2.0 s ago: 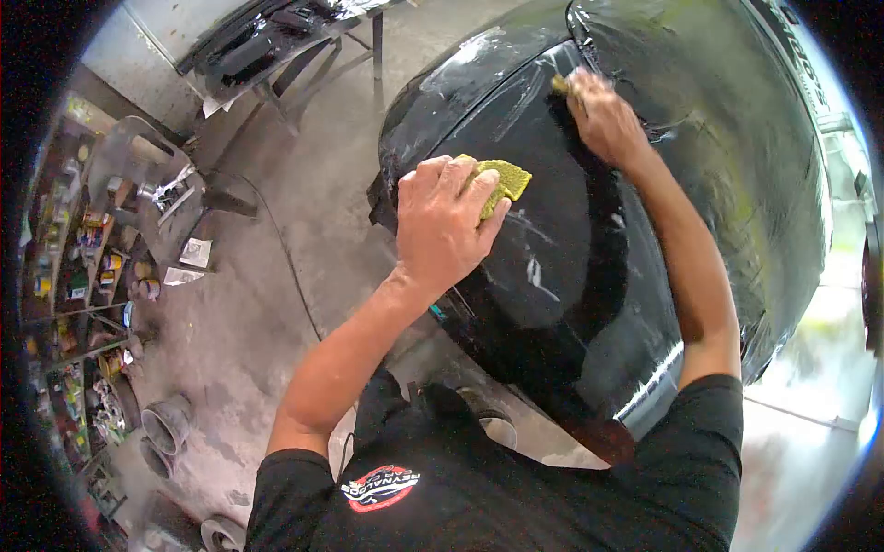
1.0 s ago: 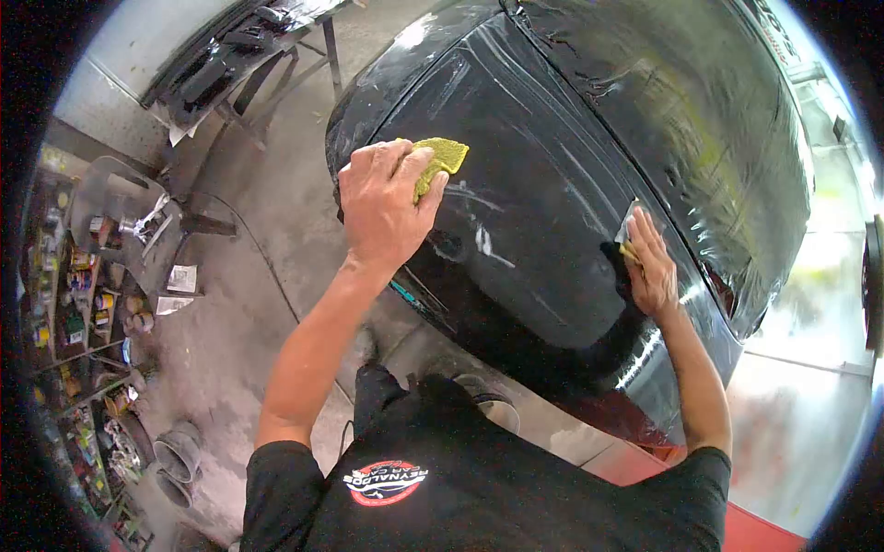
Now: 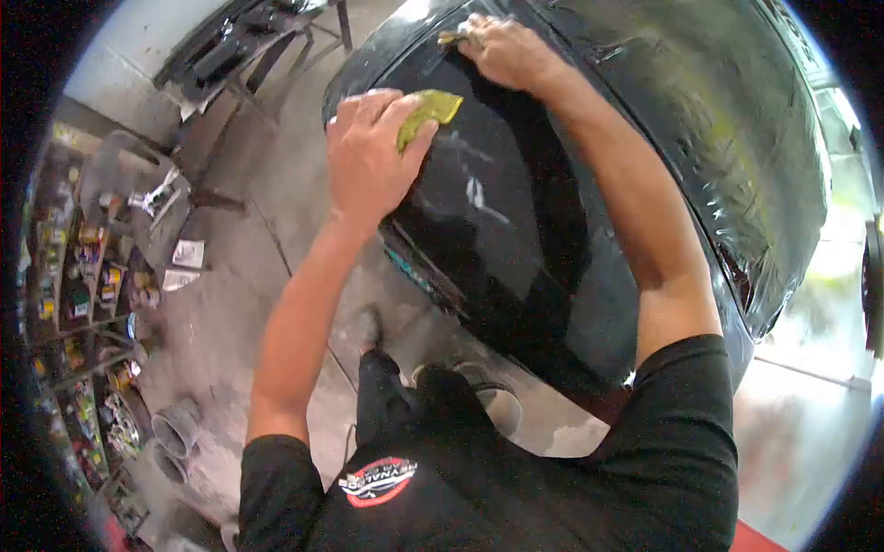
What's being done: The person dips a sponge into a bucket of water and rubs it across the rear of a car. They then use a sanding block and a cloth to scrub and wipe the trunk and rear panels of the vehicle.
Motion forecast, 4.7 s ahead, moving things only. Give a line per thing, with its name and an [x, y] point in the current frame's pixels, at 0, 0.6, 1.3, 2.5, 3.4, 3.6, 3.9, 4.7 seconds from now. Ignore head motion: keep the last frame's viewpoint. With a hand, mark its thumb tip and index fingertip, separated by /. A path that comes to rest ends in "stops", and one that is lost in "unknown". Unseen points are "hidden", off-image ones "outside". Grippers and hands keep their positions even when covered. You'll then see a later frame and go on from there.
yellow sanding block with gray sandpaper: [463, 36] [492, 91] [521, 57] [576, 104] [601, 120] [709, 274] [676, 253] [540, 135]
right hand: [462, 53]/[463, 32] [496, 104]/[490, 75] [524, 70]/[520, 46] [581, 120]/[580, 90] [596, 143]/[604, 119] [705, 286]/[707, 267] [667, 272]/[678, 243] [552, 161]/[544, 128]

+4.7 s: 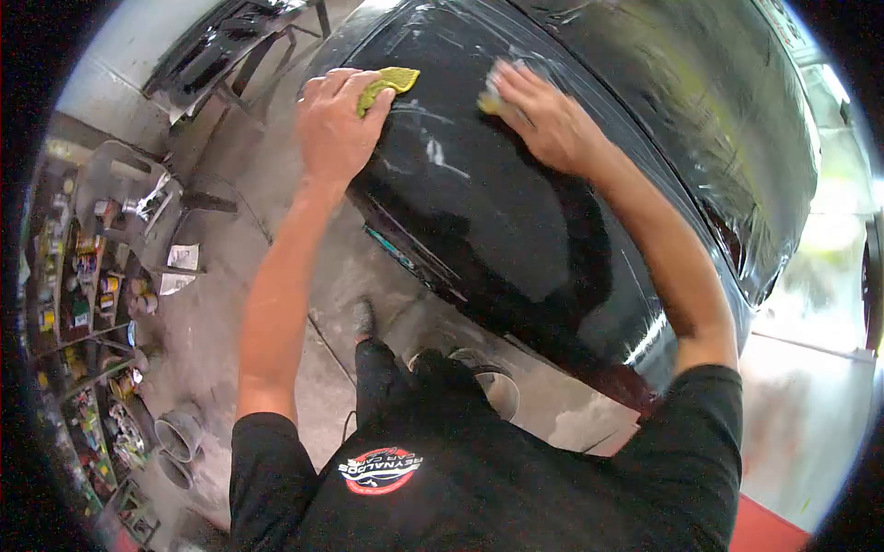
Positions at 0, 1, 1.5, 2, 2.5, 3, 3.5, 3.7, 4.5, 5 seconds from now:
yellow sponge cloth: [385, 86] [382, 84] [379, 81] [375, 78] [370, 79] stops
yellow sanding block with gray sandpaper: [496, 94] [518, 95] [419, 11] [415, 2] [513, 63] [608, 224] [515, 138] [586, 220] [484, 106] [594, 211]
left hand: [386, 92]/[375, 77] [384, 92]/[371, 77] [384, 96]/[369, 78] [380, 93]/[365, 78] [377, 92]/[363, 78] [377, 88]/[365, 74] [378, 89]/[367, 76] [369, 82]/[356, 71] stops
right hand: [509, 117]/[500, 87] [528, 119]/[513, 86] [424, 25]/[422, 10] [419, 11]/outside [517, 75]/[505, 46] [608, 235]/[600, 198] [531, 163]/[512, 123] [586, 232]/[575, 194] [492, 125]/[476, 86] [592, 223]/[581, 180]

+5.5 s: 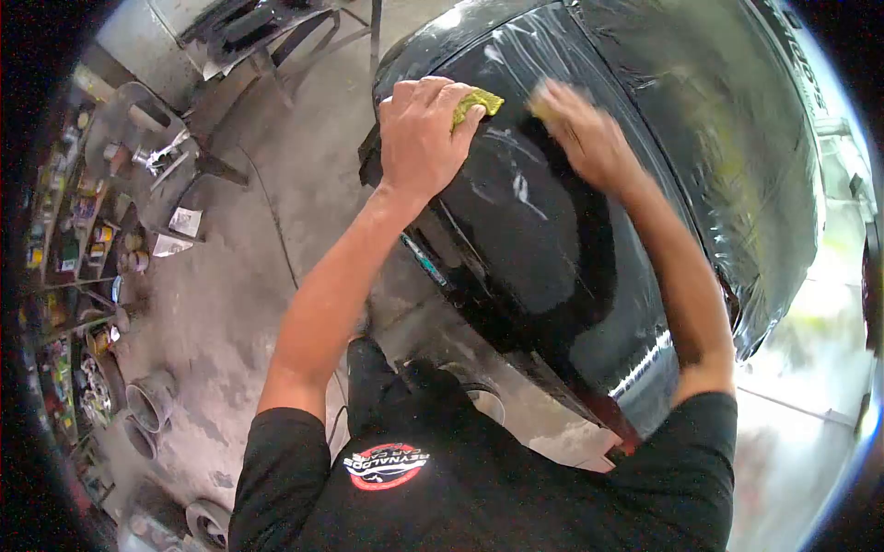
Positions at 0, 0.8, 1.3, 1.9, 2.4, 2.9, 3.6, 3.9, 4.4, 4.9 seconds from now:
yellow sponge cloth: [475, 105] [483, 107] [469, 103] [474, 107] [268, 204] [292, 304] [275, 307] [268, 288] [368, 181] [470, 124]
yellow sanding block with gray sandpaper: [543, 102] [666, 309] [569, 160] [593, 232] [597, 357] [414, 160] [436, 97] [516, 30] [543, 21] [541, 11]
left hand: [480, 109]/[469, 93] [484, 109]/[475, 91] [469, 107]/[461, 87] [472, 107]/[468, 91] [259, 198]/[258, 195] [283, 295]/[284, 292] [269, 298]/[270, 298] [264, 280]/[265, 281] [381, 185]/[376, 166] [487, 143]/[487, 120]
right hand: [552, 123]/[542, 98] [649, 330]/[676, 298] [556, 192]/[581, 152] [579, 255]/[592, 209] [590, 375]/[593, 340] [420, 179]/[418, 138] [443, 112]/[435, 89] [510, 44]/[522, 33] [529, 33]/[547, 23] [538, 21]/[545, 12]

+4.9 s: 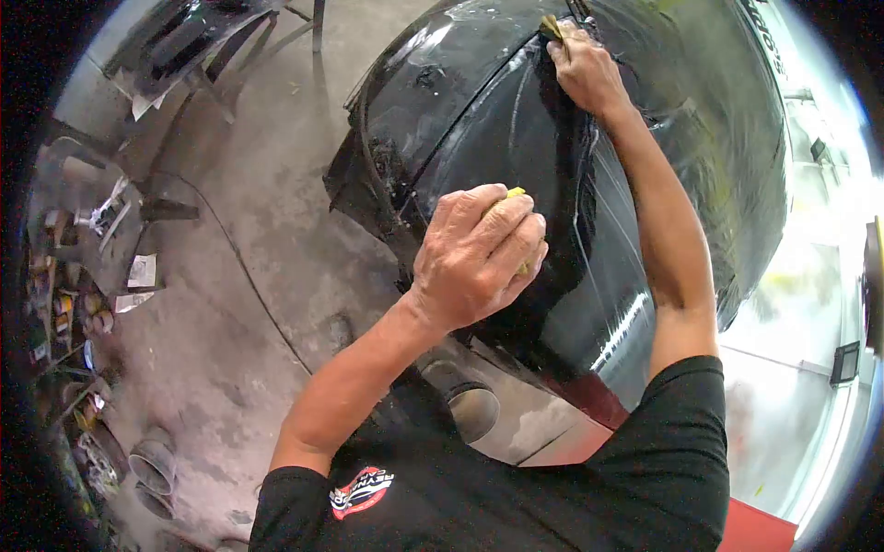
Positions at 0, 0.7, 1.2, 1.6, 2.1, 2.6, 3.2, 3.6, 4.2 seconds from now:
yellow sponge cloth: [515, 221] [516, 214] [522, 219] [529, 227] [531, 229] [532, 237] [534, 247] [502, 318] [516, 459]
yellow sanding block with gray sandpaper: [557, 30] [563, 38] [579, 65] [654, 222] [602, 157] [582, 116] [671, 302] [670, 385] [527, 496]
right hand: [554, 45]/[559, 30] [568, 53]/[566, 28] [574, 76]/[579, 52] [647, 232]/[659, 200] [598, 165]/[599, 130] [584, 123]/[581, 92] [665, 316]/[677, 300] [685, 407]/[680, 383] [530, 499]/[527, 492]

